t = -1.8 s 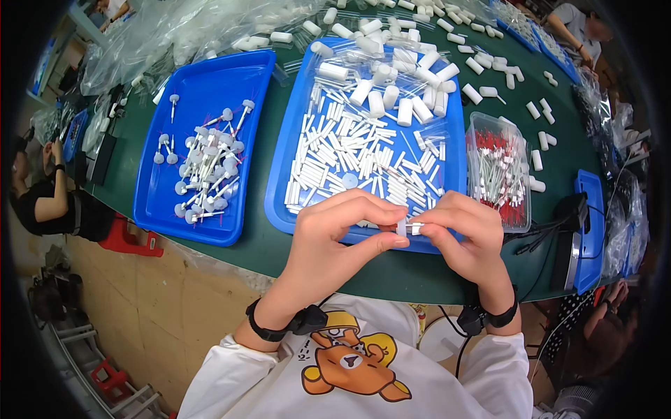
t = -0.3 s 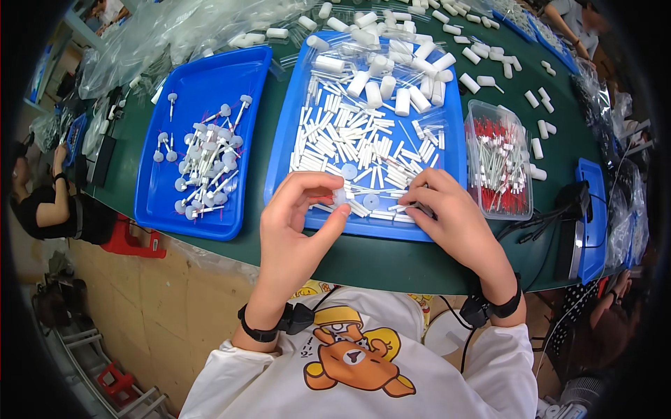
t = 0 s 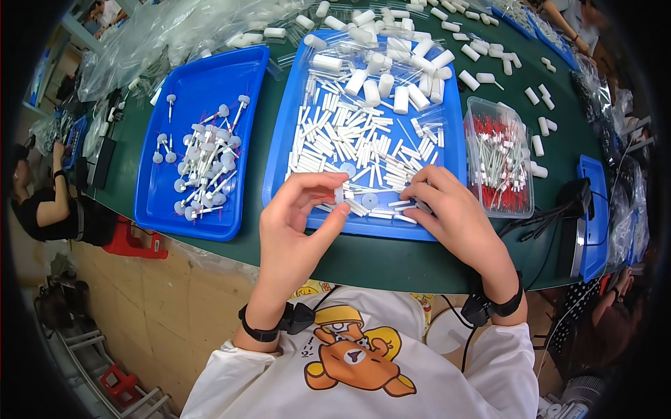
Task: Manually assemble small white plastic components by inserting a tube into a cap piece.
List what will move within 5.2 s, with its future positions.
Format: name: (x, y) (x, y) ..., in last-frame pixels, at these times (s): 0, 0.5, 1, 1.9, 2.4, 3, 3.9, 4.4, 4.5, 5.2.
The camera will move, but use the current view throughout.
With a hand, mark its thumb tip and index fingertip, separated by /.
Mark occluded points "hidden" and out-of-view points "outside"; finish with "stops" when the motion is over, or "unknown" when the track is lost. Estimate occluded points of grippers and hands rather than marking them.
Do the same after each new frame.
translucent round cap with wire stem: (340, 195) (333, 197) (324, 198) (332, 210) (329, 208) (361, 219) (370, 231) (232, 189) (191, 186) hidden
small white plastic tube: (399, 203) (404, 204) (406, 190) (398, 190) (398, 191) (393, 213) (389, 231) (253, 171) (206, 168) hidden
left hand: (344, 211)/(338, 182) (343, 210)/(331, 183) (333, 211)/(322, 184) (339, 223)/(335, 196) (338, 217)/(331, 194) (365, 235)/(366, 207) (374, 244)/(373, 219) (238, 199)/(228, 181) (198, 196)/(188, 180) (348, 188)/(353, 168)
right hand: (415, 211)/(418, 202) (414, 212)/(417, 200) (411, 200)/(416, 190) (410, 202)/(415, 190) (411, 200)/(413, 189) (400, 220)/(399, 209) (398, 239)/(393, 224) (432, 179)/(438, 138) (447, 168)/(460, 127) (410, 197)/(409, 178)

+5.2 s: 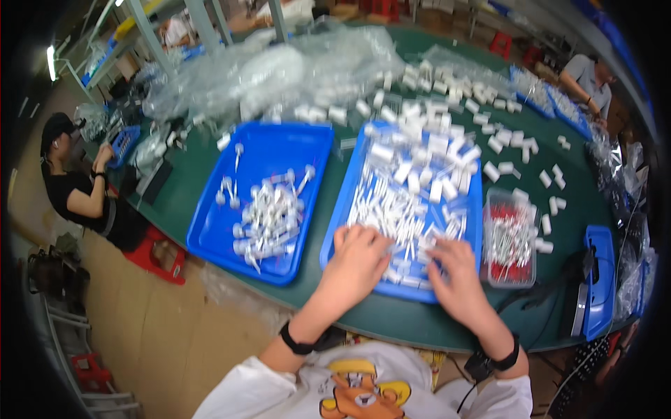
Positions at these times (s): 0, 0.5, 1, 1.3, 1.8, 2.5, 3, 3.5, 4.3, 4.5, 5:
left hand: (386, 258)/(392, 243) (390, 255)/(390, 246) (126, 204)/(118, 193) (114, 225)/(109, 218) (93, 207)/(86, 204) (149, 236)/(152, 239) (268, 357)/(271, 359) (305, 407)/(311, 408) (248, 267)/(236, 257) (241, 244)/(243, 249) (236, 247)/(238, 255)
right hand: (434, 269)/(435, 254) (431, 265)/(433, 249) (443, 262)/(440, 248) (443, 253)/(442, 242) (443, 255)/(441, 246) (443, 255)/(440, 247) (460, 251)/(463, 248) (453, 236)/(452, 235) (331, 300)/(329, 299) (333, 294)/(332, 291) (324, 293)/(324, 285)

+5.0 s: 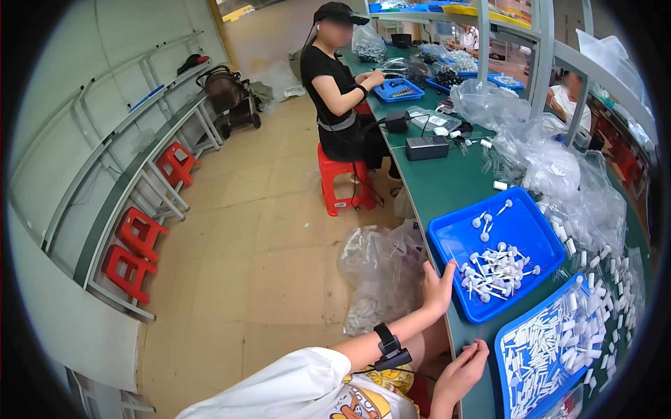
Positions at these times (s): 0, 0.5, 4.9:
left hand: (451, 260)/(437, 263) (448, 260)/(437, 262) (283, 295)/(284, 295)
right hand: (473, 347)/(476, 343) (470, 344)/(475, 340) (393, 207)/(403, 208)

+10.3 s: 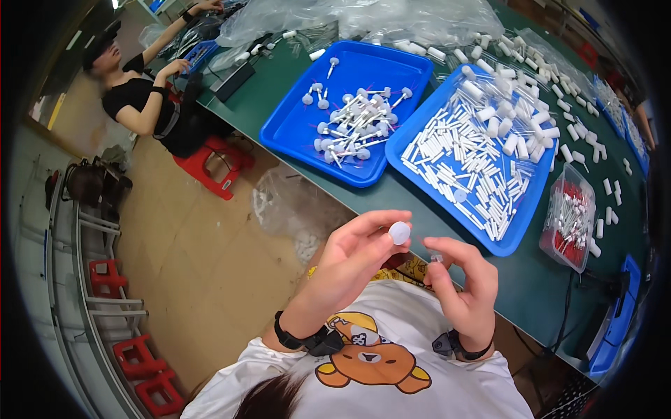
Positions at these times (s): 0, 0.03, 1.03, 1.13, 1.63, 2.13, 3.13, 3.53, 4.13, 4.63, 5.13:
translucent round cap: (399, 233) (397, 233) (383, 235) (386, 238) (387, 246) (389, 255) (388, 274) (389, 271) (394, 267) (412, 246) (417, 240)
thin red-tipped wire with white plug: (436, 258) (431, 258) (391, 241) (394, 246) (394, 251) (397, 257) (394, 274) (397, 273) (402, 268) (422, 247) (425, 242)
left hand: (387, 239)/(401, 211) (385, 240)/(399, 212) (380, 242)/(386, 221) (383, 246)/(390, 226) (383, 254)/(389, 235) (386, 265)/(390, 246) (383, 281)/(388, 264) (383, 280)/(391, 261) (375, 266)/(383, 257) (394, 245)/(399, 236) (399, 235)/(404, 224)
right hand: (431, 265)/(429, 242) (425, 266)/(423, 243) (401, 257)/(394, 242) (398, 256)/(397, 240) (400, 257)/(401, 250) (403, 260)/(405, 256) (397, 277)/(398, 273) (400, 276)/(402, 268) (406, 273)/(410, 264) (435, 255)/(435, 248) (432, 250)/(434, 239)

